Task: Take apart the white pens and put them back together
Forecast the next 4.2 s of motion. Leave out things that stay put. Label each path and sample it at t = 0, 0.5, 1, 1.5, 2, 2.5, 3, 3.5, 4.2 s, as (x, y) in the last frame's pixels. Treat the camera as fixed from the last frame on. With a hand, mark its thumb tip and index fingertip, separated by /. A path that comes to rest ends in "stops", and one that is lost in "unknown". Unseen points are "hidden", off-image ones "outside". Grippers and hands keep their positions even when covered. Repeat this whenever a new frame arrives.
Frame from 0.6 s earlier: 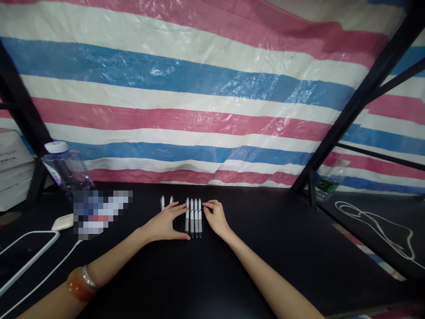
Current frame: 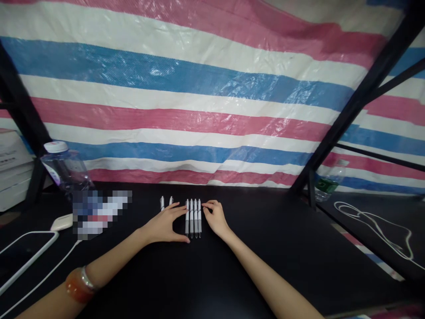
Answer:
white pen: (170, 209) (170, 209) (169, 216) (169, 214) (173, 199) (165, 187) (190, 200) (191, 203) (190, 204)
left hand: (186, 243)/(189, 211) (186, 242)/(189, 211) (175, 202)/(172, 194) (174, 205)/(174, 197) (167, 196)/(173, 187) (166, 194)/(167, 193) (180, 204)/(183, 200) (180, 205)/(184, 201) (181, 207)/(186, 202)
right hand: (206, 207)/(201, 204) (206, 207)/(201, 205) (206, 207)/(201, 204) (206, 207)/(201, 204) (206, 207)/(202, 204) (208, 205)/(203, 202) (209, 202)/(206, 190) (205, 205)/(198, 201) (200, 209)/(195, 199)

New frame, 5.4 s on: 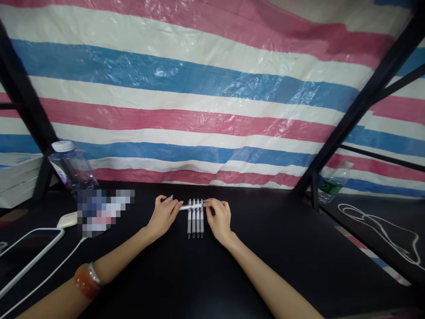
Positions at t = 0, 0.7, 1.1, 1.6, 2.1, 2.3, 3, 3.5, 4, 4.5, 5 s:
white pen: (193, 206) (191, 205) (191, 204) (184, 200) (172, 189) (171, 188) (174, 192) (176, 191) (183, 199) stops
left hand: (182, 203)/(179, 212) (184, 205)/(182, 200) (185, 207)/(185, 202) (173, 195)/(171, 209) (171, 192)/(167, 192) (170, 192)/(168, 189) (173, 194)/(174, 191) (175, 196)/(176, 193) (179, 202)/(179, 200) stops
right hand: (210, 205)/(204, 207) (210, 205)/(204, 206) (211, 204)/(205, 206) (213, 204)/(210, 203) (224, 196)/(222, 195) (223, 197)/(224, 195) (219, 199)/(220, 195) (217, 200)/(217, 197) (218, 203)/(216, 200) stops

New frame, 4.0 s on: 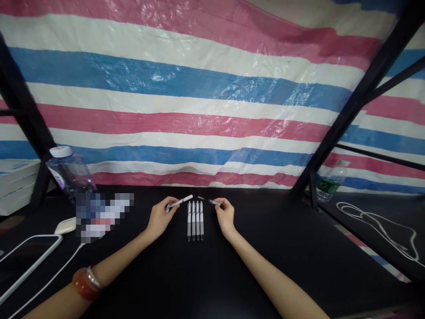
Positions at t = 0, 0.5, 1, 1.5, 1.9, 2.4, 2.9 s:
white pen: (182, 201) (183, 203) (184, 204) (184, 203) (185, 204) (188, 205) (192, 205)
right hand: (217, 205)/(215, 201) (216, 206)/(213, 203) (216, 206)/(213, 203) (215, 206)/(211, 203) (214, 206)/(208, 202) (202, 210)/(198, 206) (209, 205)/(207, 213)

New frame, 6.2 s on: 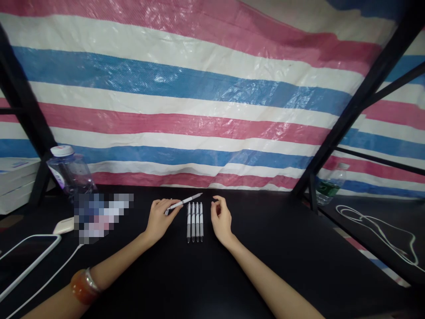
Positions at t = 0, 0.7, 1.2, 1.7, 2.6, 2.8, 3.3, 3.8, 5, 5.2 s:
white pen: (185, 201) (199, 220) (220, 198) (215, 200) (212, 212) (211, 214) (215, 214) (217, 212) (216, 217) (214, 220)
left hand: (181, 206)/(181, 203) (189, 229)/(198, 222) (175, 202)/(172, 191) (174, 202)/(172, 193) (174, 202)/(173, 195) (174, 202)/(173, 195) (174, 202)/(174, 195) (174, 202)/(174, 196) (175, 203)/(175, 197) (179, 207)/(182, 200)
right hand: (214, 203)/(213, 199) (202, 213)/(196, 207) (214, 200)/(233, 187) (211, 201)/(233, 189) (213, 200)/(220, 192) (212, 201)/(218, 194) (217, 198)/(213, 192) (220, 197)/(219, 190) (214, 199)/(216, 193) (211, 200)/(211, 193)

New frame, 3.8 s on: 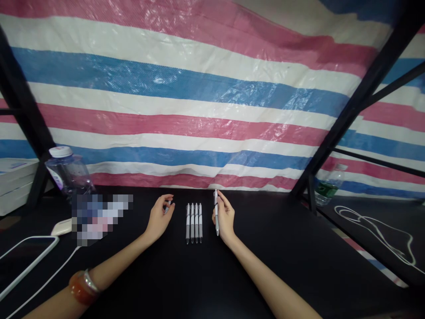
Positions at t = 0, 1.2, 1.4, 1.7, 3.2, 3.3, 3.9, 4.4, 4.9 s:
white pen: (216, 213) (215, 218) (213, 221) (210, 224) (184, 218) (183, 219) (183, 222) stops
left hand: (173, 203)/(173, 197) (174, 204)/(174, 198) (178, 208)/(181, 201) (189, 227)/(196, 217) (186, 220)/(191, 211) (187, 222)/(190, 214) (183, 220)/(187, 217) stops
right hand: (219, 198)/(218, 191) (213, 200)/(215, 194) (210, 201)/(210, 194) (209, 202)/(207, 195) (209, 207)/(204, 203) (209, 207)/(204, 204) (207, 209)/(202, 206) stops

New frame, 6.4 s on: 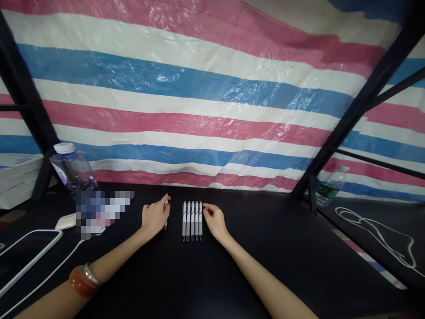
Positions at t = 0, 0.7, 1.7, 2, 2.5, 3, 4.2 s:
white pen: (166, 212) (180, 201) (192, 204) (192, 204) (191, 205) (191, 205) (190, 209)
left hand: (169, 204)/(171, 200) (175, 200)/(173, 197) (181, 207)/(183, 202) (182, 207)/(184, 203) (181, 207)/(184, 203) (183, 209)/(185, 205) (184, 210)/(185, 208)
right hand: (206, 210)/(201, 205) (209, 207)/(205, 202) (207, 207)/(205, 195) (206, 209)/(202, 196) (206, 210)/(198, 203) (202, 210)/(199, 200) (198, 212)/(197, 206)

